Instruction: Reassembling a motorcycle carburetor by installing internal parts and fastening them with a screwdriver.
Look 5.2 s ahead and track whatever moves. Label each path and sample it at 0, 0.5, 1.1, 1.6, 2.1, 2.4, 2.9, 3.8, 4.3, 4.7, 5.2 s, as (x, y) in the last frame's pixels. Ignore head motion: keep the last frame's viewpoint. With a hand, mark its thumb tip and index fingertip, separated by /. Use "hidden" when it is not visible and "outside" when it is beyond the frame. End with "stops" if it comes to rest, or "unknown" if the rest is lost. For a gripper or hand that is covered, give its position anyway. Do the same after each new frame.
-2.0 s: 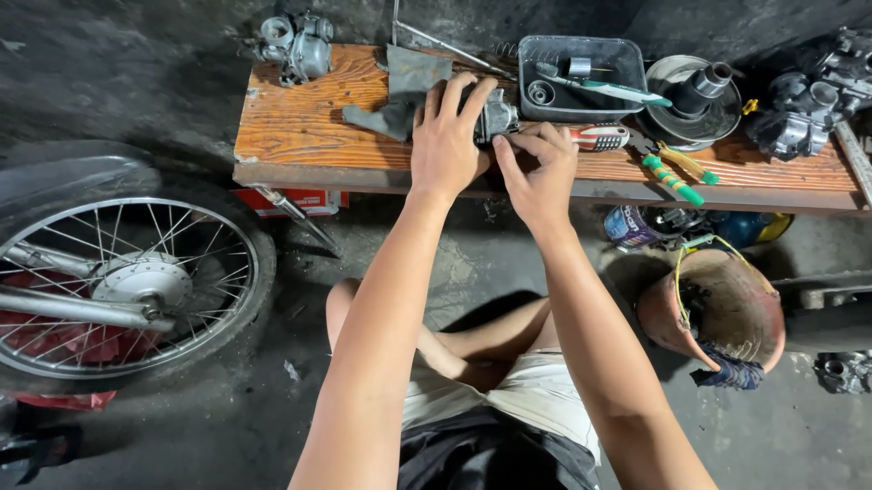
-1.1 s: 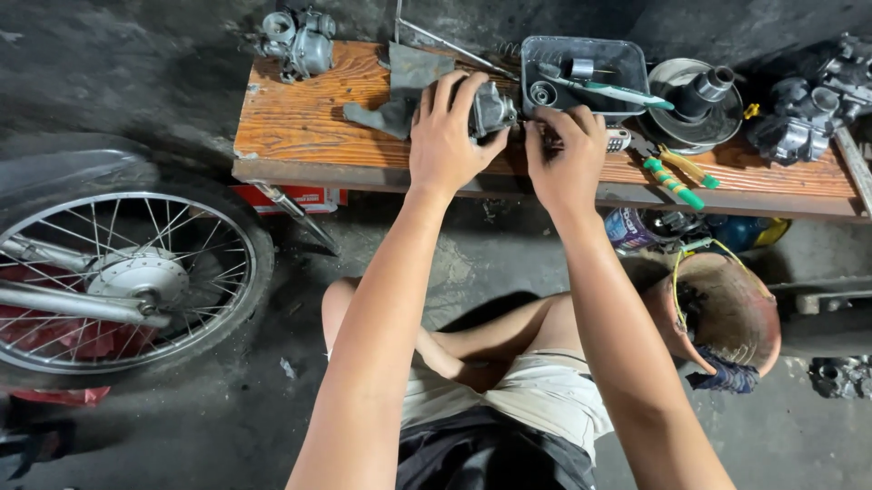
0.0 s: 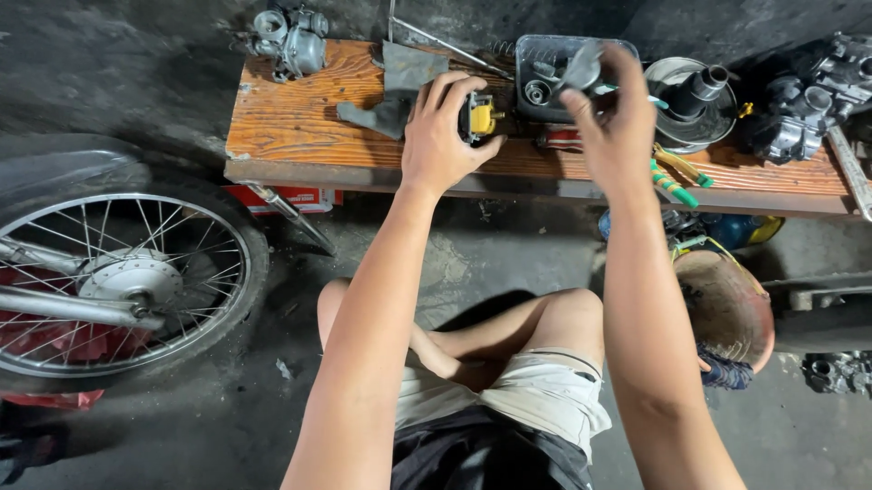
gray metal carburetor body: (467, 118) (471, 121) (469, 119) (469, 116) (470, 114) (473, 119) (455, 110) (469, 117) (391, 96) (405, 97) (413, 98)
gray metal float bowl cover: (582, 68) (625, 55) (615, 59) stops
yellow carburetor float: (482, 118) (484, 121) (483, 119) (483, 115) (487, 115) (487, 117) (455, 109) (469, 117) (389, 95) (404, 94) (412, 97)
left hand: (493, 138)/(483, 84) (497, 137)/(484, 89) (494, 136)/(481, 90) (487, 135)/(484, 88) (481, 138)/(486, 81) (494, 147)/(484, 78) (480, 125)/(449, 72) (492, 140)/(466, 75) (432, 94)/(373, 67) (445, 96)/(391, 66) (453, 102)/(399, 69)
right hand: (568, 100)/(602, 47) (620, 81)/(647, 23) (610, 98)/(624, 64) (524, 140)/(522, 122) (524, 140)/(519, 129) (527, 140)/(521, 132) (523, 142)/(515, 132) stops

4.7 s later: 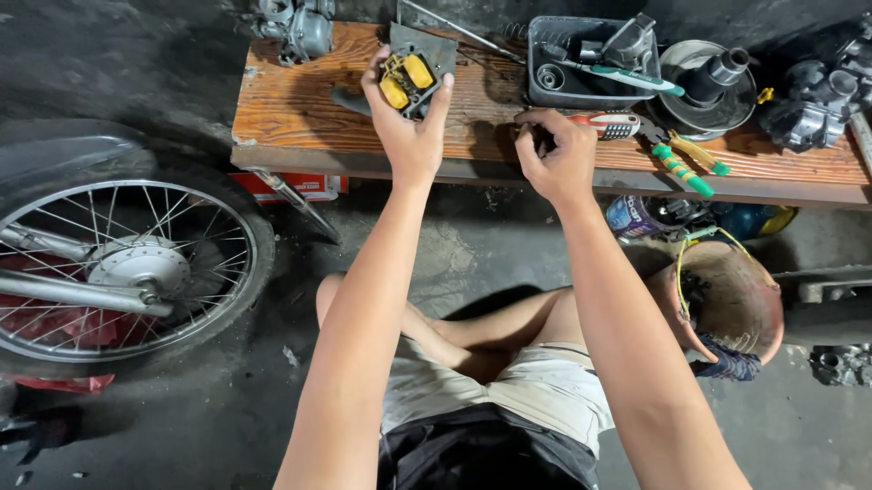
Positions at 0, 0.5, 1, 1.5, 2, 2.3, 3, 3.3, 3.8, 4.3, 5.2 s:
gray metal carburetor body: (407, 83) (415, 84) (405, 83) (421, 90) (433, 93) (446, 95) (476, 107) stops
yellow carburetor float: (406, 80) (414, 83) (404, 81) (419, 89) (432, 91) (445, 94) (476, 106) stops
thin metal poking rod: hidden hidden hidden hidden hidden (490, 6) (519, 90) (508, 92) stops
left hand: (449, 82)/(393, 51) (456, 88)/(402, 53) (445, 79)/(385, 56) (459, 95)/(400, 58) (467, 103)/(412, 58) (477, 114)/(427, 62) (496, 129)/(476, 71) (491, 128)/(472, 69) (489, 129)/(474, 72) stops
right hand: (528, 132)/(521, 123) (523, 131)/(518, 123) (490, 108)/(497, 100) (492, 67)/(495, 62) (492, 55)/(490, 38) (504, 48)/(507, 35) (532, 111)/(529, 98) (521, 117)/(515, 99) stops

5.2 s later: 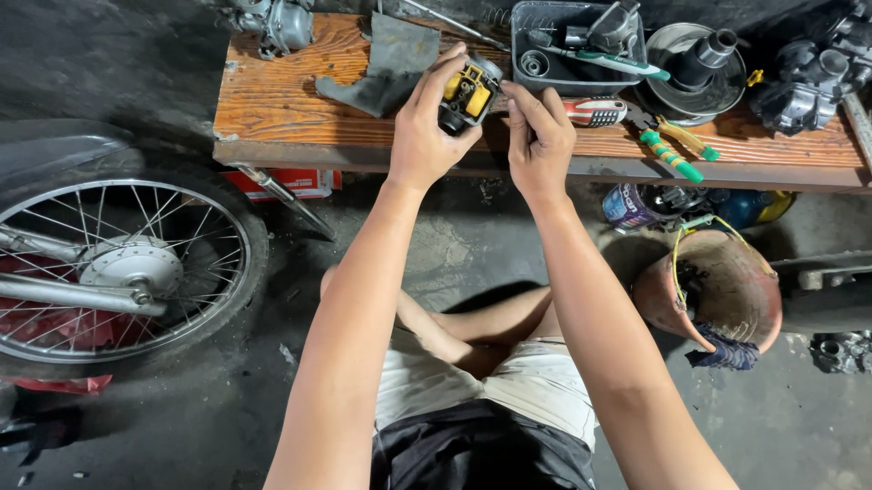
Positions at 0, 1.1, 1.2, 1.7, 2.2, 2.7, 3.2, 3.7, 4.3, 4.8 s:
thin metal poking rod: (499, 83) (499, 85) (498, 86) (526, 91) (555, 96) (533, 88) (533, 88) (536, 93) (540, 97) (535, 84)
left hand: (475, 125)/(465, 61) (470, 120)/(465, 62) (470, 121)/(462, 60) (471, 123)/(456, 54) (480, 119)/(462, 57) (474, 127)/(456, 58) (478, 125)/(456, 61) (477, 130)/(457, 58) (477, 128)/(452, 55) (477, 128)/(442, 50)
right hand: (511, 102)/(504, 85) (514, 104)/(505, 86) (509, 104)/(504, 86) (520, 105)/(515, 89) (541, 93)/(531, 82) (507, 87)/(511, 80) (501, 87)/(513, 80) (499, 85)/(514, 89) (496, 84)/(503, 80) (492, 77)/(485, 69)

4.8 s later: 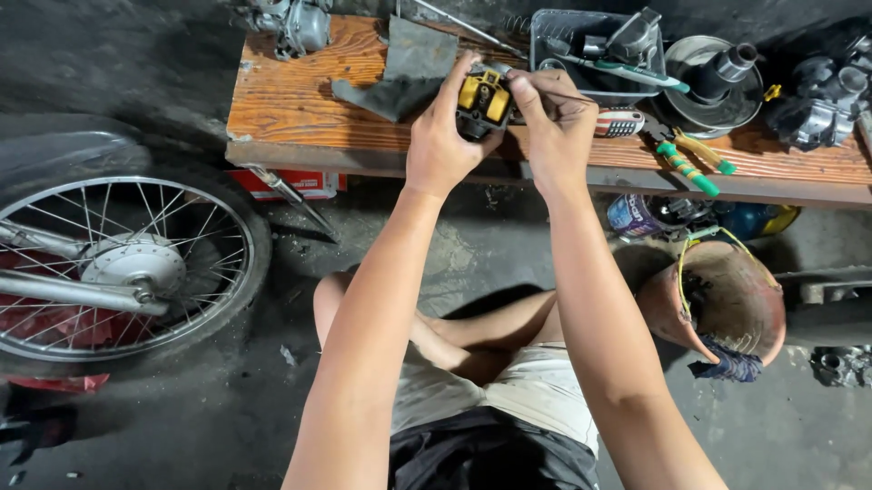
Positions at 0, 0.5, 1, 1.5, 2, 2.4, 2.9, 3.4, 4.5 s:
gray metal carburetor body: (482, 102) (465, 92) (461, 92) (474, 98) (486, 97) (494, 100) (486, 112) (484, 117) (478, 99)
yellow carburetor float: (482, 97) (465, 88) (461, 88) (473, 96) (486, 94) (497, 100) (490, 118) (488, 124) (489, 99)
small float hinge pin: hidden hidden hidden hidden hidden hidden (472, 49) (496, 82) hidden
left hand: (495, 135)/(466, 57) (485, 113)/(434, 53) (483, 116)/(433, 55) (502, 122)/(459, 60) (468, 85)/(463, 78) (483, 90)/(477, 92) (469, 48)/(472, 35) (494, 77)/(503, 59) (484, 134)/(471, 58)
right hand: (515, 85)/(509, 77) (532, 72)/(549, 45) (534, 80)/(524, 66) (501, 143)/(507, 103) (485, 141)/(510, 91) (482, 139)/(516, 88) (483, 148)/(518, 91) (484, 153)/(515, 97) (482, 125)/(517, 77)

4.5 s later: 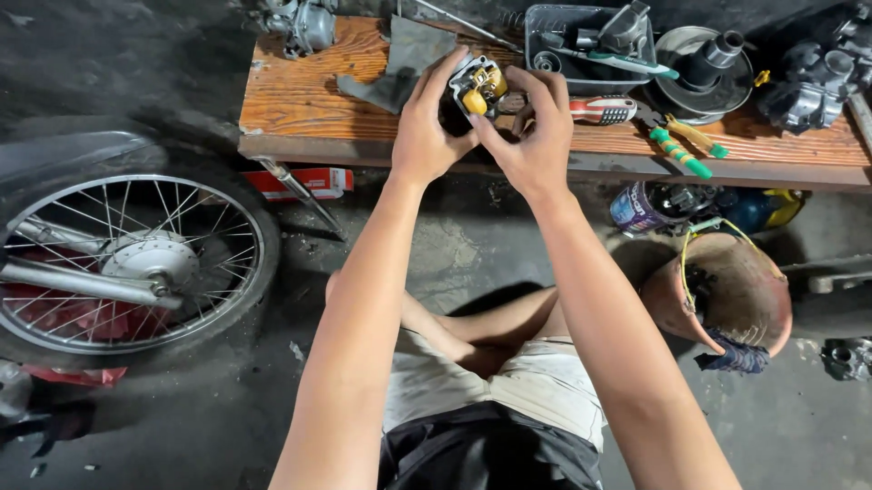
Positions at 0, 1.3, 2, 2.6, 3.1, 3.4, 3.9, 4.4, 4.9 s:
gray metal carburetor body: (473, 93) (452, 85) (456, 93) (456, 97) (460, 96) stops
yellow carburetor float: (484, 93) (527, 76) (484, 63) stops
left hand: (481, 128)/(465, 52) (468, 110)/(426, 54) (472, 120)/(436, 58) (475, 124)/(446, 57) (477, 125)/(448, 57) (473, 131)/(456, 59) (479, 128)/(455, 58) stops
right hand: (478, 119)/(510, 70) (515, 97)/(546, 65) (473, 100)/(484, 89) (485, 98)/(473, 78) (480, 97)/(489, 86) (488, 99)/(486, 80) (488, 99)/(502, 98) (494, 110)/(490, 85) (479, 95)/(493, 97)

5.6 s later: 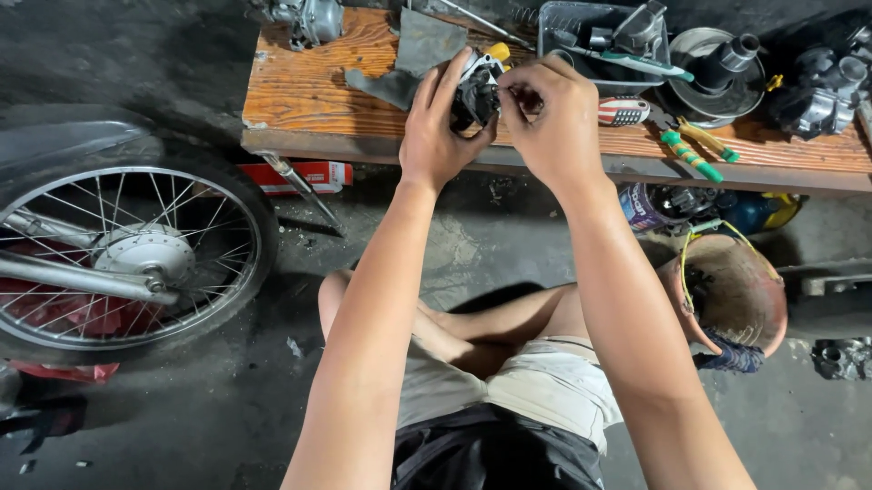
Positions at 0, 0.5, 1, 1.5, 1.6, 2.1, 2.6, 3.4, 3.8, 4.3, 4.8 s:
small brass carburetor jet: (497, 86) (537, 77) (515, 94) hidden hidden hidden hidden hidden hidden hidden hidden
left hand: (492, 120)/(467, 51) (490, 117)/(457, 50) (487, 116)/(455, 53) (490, 121)/(459, 51) (489, 121)/(458, 52) (487, 122)/(460, 52) (488, 126)/(467, 53) (488, 130)/(477, 61) (491, 128)/(477, 62) (488, 129)/(477, 61) (483, 135)/(476, 62)
right hand: (506, 99)/(500, 85) (547, 89)/(551, 80) (529, 103)/(530, 84) (498, 98)/(504, 87) (499, 99)/(502, 92) (506, 102)/(501, 90) (507, 110)/(504, 94) (508, 119)/(510, 106) (508, 119)/(508, 110) (506, 121)/(509, 107) (496, 101)/(503, 87)

